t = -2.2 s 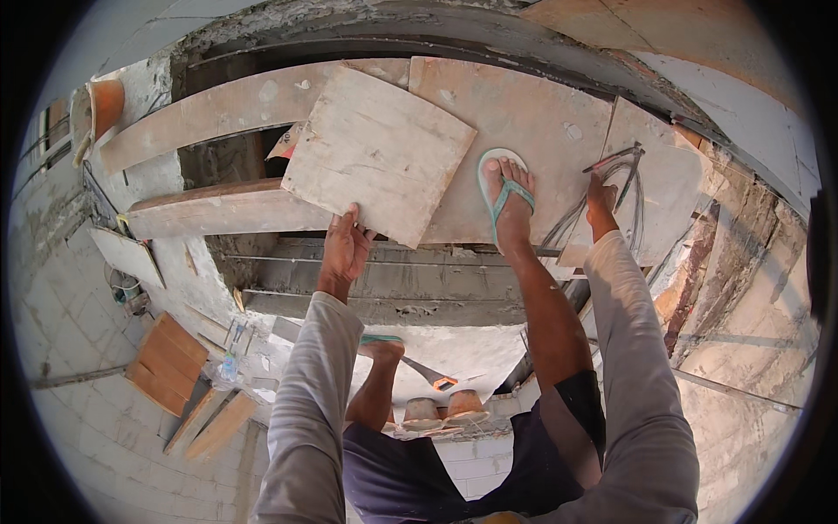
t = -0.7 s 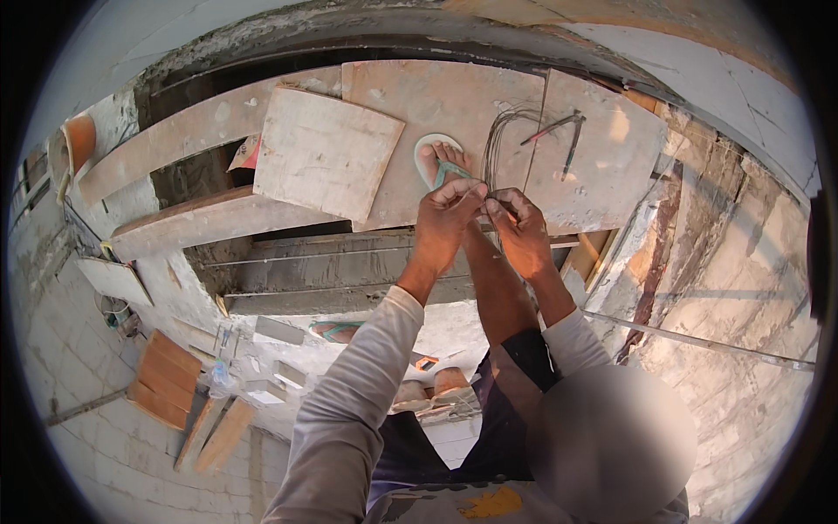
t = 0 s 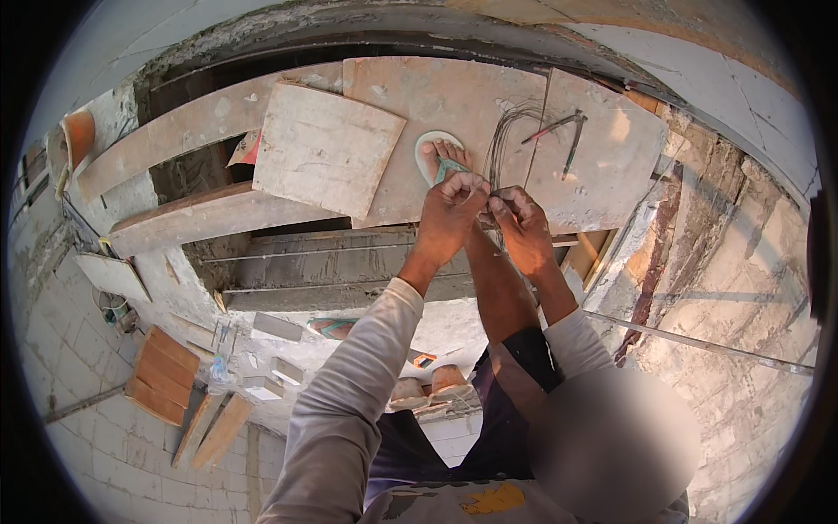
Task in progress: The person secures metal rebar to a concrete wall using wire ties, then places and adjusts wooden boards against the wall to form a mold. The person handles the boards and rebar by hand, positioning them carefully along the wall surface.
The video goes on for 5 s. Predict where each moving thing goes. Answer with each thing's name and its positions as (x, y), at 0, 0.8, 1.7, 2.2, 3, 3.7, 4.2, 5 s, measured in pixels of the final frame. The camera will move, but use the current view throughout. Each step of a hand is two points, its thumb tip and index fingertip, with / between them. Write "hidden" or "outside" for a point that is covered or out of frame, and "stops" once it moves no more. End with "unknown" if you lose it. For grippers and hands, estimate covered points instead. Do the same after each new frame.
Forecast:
looped bundle of tie wire: (496, 149) (519, 156) (494, 159) (509, 161) (612, 146) (663, 446) (663, 446) hidden
thin length of tie wire: hidden (452, 110) (380, 142) (378, 143) (166, 285) hidden hidden hidden
left hand: (484, 189)/(488, 190) (417, 151)/(430, 147) (485, 185)/(489, 186) (453, 185)/(460, 189) (176, 385)/(208, 362) unknown
right hand: (493, 199)/(488, 202) (524, 209)/(525, 202) (497, 216)/(488, 208) (508, 203)/(499, 212) (593, 177)/(591, 172) outside unknown

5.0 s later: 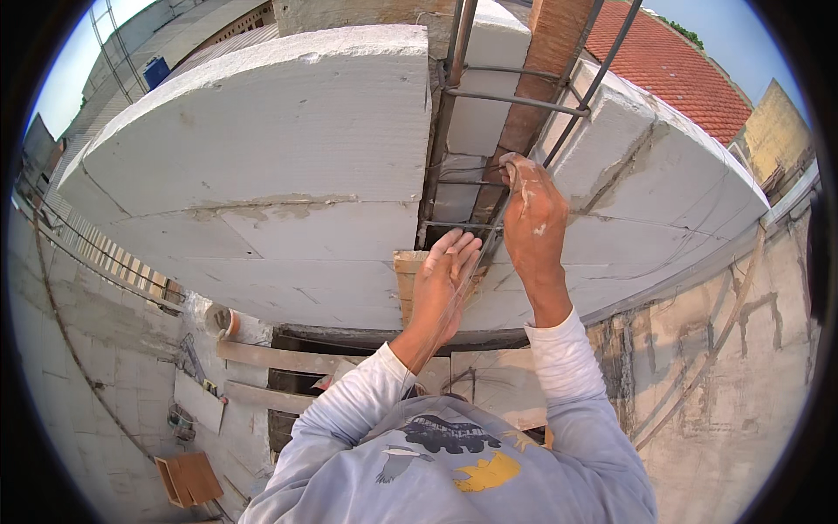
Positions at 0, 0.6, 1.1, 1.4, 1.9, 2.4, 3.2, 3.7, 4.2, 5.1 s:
thin length of tie wire: (504, 196) (503, 195) (508, 202) (510, 198) (503, 199) (511, 199) (522, 201) (526, 188) (529, 178) (521, 187)
left hand: (450, 247)/(460, 234) (472, 195)/(484, 190) (474, 189)/(479, 190) (474, 187)/(475, 196) (474, 187)/(475, 196) (480, 186)/(481, 188) (476, 240)/(487, 237) (458, 240)/(474, 246) (474, 263)/(451, 239) (468, 228)/(472, 223)
right hand: (518, 176)/(510, 161) (511, 185)/(507, 160) (506, 184)/(505, 169) (509, 188)/(503, 161) (506, 184)/(501, 157) (508, 186)/(499, 167) (502, 186)/(497, 182) (505, 174)/(495, 177) (506, 177)/(498, 166) (498, 187)/(488, 176)

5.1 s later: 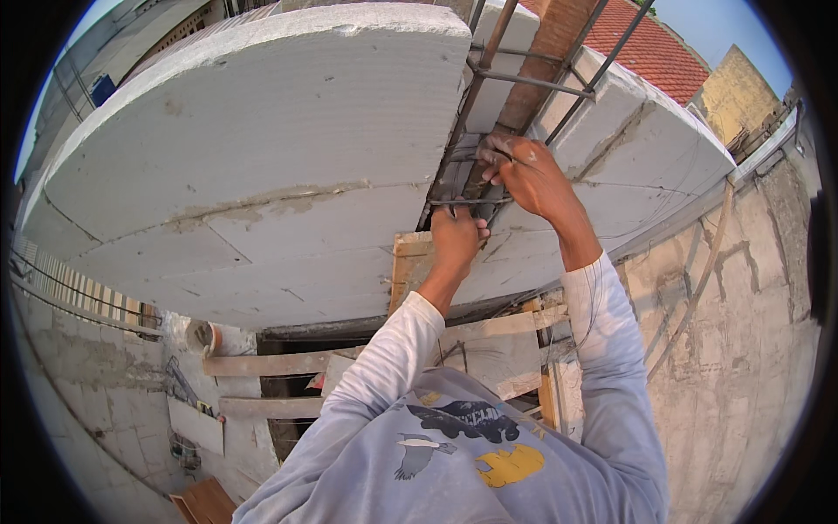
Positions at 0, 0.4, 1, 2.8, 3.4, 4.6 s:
square plywood board: (338, 375) (338, 375) (338, 375) (353, 387) (368, 385) (318, 338)
thin length of tie wire: (513, 160) (524, 163) (513, 189) hidden (519, 247) (447, 275)
left hand: (463, 203)/(464, 198) (458, 212)/(470, 212) (471, 303)/(480, 303) (348, 397)/(348, 400) (316, 422)/(312, 408) (391, 396)/(363, 375)
right hand: (497, 162)/(483, 151) (621, 212)/(568, 196) (537, 228)/(532, 213) (548, 244)/(524, 246) (491, 326)/(489, 324) (410, 311)/(409, 300)

